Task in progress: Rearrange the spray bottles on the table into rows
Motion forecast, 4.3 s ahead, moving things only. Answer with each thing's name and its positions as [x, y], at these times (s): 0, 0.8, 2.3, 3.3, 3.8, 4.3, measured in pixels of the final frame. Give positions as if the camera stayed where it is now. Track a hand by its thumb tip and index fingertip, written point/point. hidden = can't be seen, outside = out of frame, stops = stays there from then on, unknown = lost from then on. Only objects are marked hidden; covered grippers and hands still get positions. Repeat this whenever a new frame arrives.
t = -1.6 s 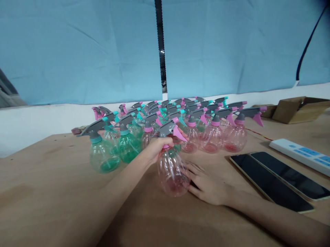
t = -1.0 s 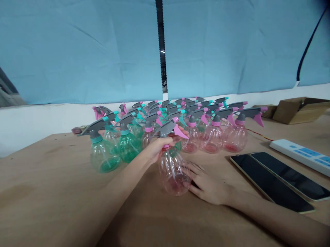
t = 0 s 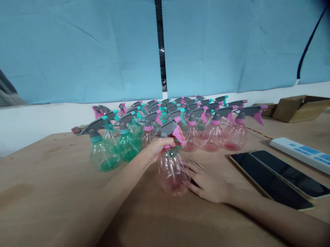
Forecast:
pink spray bottle: [172, 163] [171, 165] hidden [106, 148] stops
left hand: [176, 145]/[183, 136] [179, 149]/[176, 146] unknown

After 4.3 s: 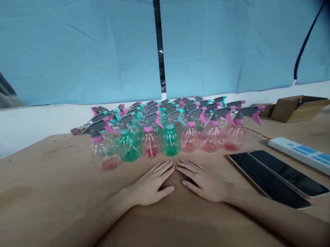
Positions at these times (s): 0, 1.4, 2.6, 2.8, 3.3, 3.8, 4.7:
green spray bottle with pale teal collar: hidden hidden hidden hidden [130, 104] [135, 78] [174, 163]
left hand: [174, 190]/[175, 167] [174, 190]/[175, 168] [136, 107]/[139, 104] [137, 110]/[139, 107] [128, 93]/[126, 91] [121, 30]/[117, 28] [184, 149]/[183, 135]
right hand: [183, 184]/[175, 168] [183, 184]/[175, 168] [184, 183]/[174, 172] [183, 183]/[174, 170] [182, 183]/[174, 168] [188, 170]/[190, 147] [182, 191]/[179, 154]

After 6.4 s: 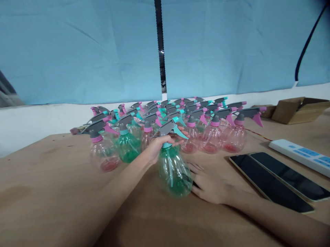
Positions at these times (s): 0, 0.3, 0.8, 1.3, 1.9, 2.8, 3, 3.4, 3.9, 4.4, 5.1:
green spray bottle with pale teal collar: [173, 163] [174, 163] [174, 164] [175, 164] [174, 163] [176, 162] [175, 163] [135, 175] [128, 154] [127, 148] [127, 144]
left hand: [175, 142]/[185, 128] [178, 140]/[185, 130] [177, 141]/[184, 132] [178, 140]/[186, 128] [176, 142]/[181, 137] [183, 144]/[181, 136] [181, 147]/[177, 139] [141, 161]/[139, 158] [130, 158]/[121, 140] [127, 159]/[125, 143] [128, 159]/[129, 143]

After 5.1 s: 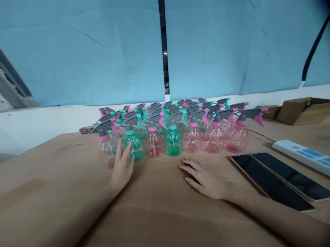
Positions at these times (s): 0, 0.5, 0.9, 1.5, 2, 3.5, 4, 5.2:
left hand: [134, 156]/[134, 142] [177, 183]/[177, 165] [177, 180]/[179, 165] [177, 180]/[179, 165] [177, 180]/[178, 165] [140, 109]/[146, 108] [145, 108]/[147, 106] [152, 60]/[146, 59]

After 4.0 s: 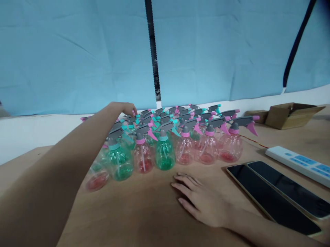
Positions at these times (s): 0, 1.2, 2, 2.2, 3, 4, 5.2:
green spray bottle with bright teal collar: hidden [145, 84] [171, 182] [171, 182] [174, 183] [175, 179] [174, 180]
left hand: [135, 117]/[138, 115] [139, 68]/[133, 66] [167, 154]/[165, 153] [170, 161]/[167, 151] [179, 159]/[185, 142] [177, 156]/[184, 140] [176, 156]/[185, 140]
right hand: [181, 201]/[171, 186] [181, 201]/[172, 186] [188, 187]/[178, 178] [188, 187]/[178, 178] [188, 192]/[177, 179] stops

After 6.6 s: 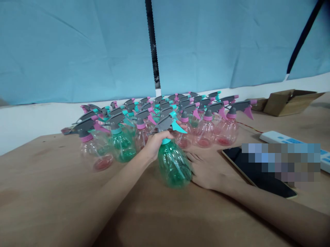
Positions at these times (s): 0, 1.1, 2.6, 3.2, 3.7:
green spray bottle with bright teal collar: [173, 156] hidden [141, 147] [143, 141] [143, 137]

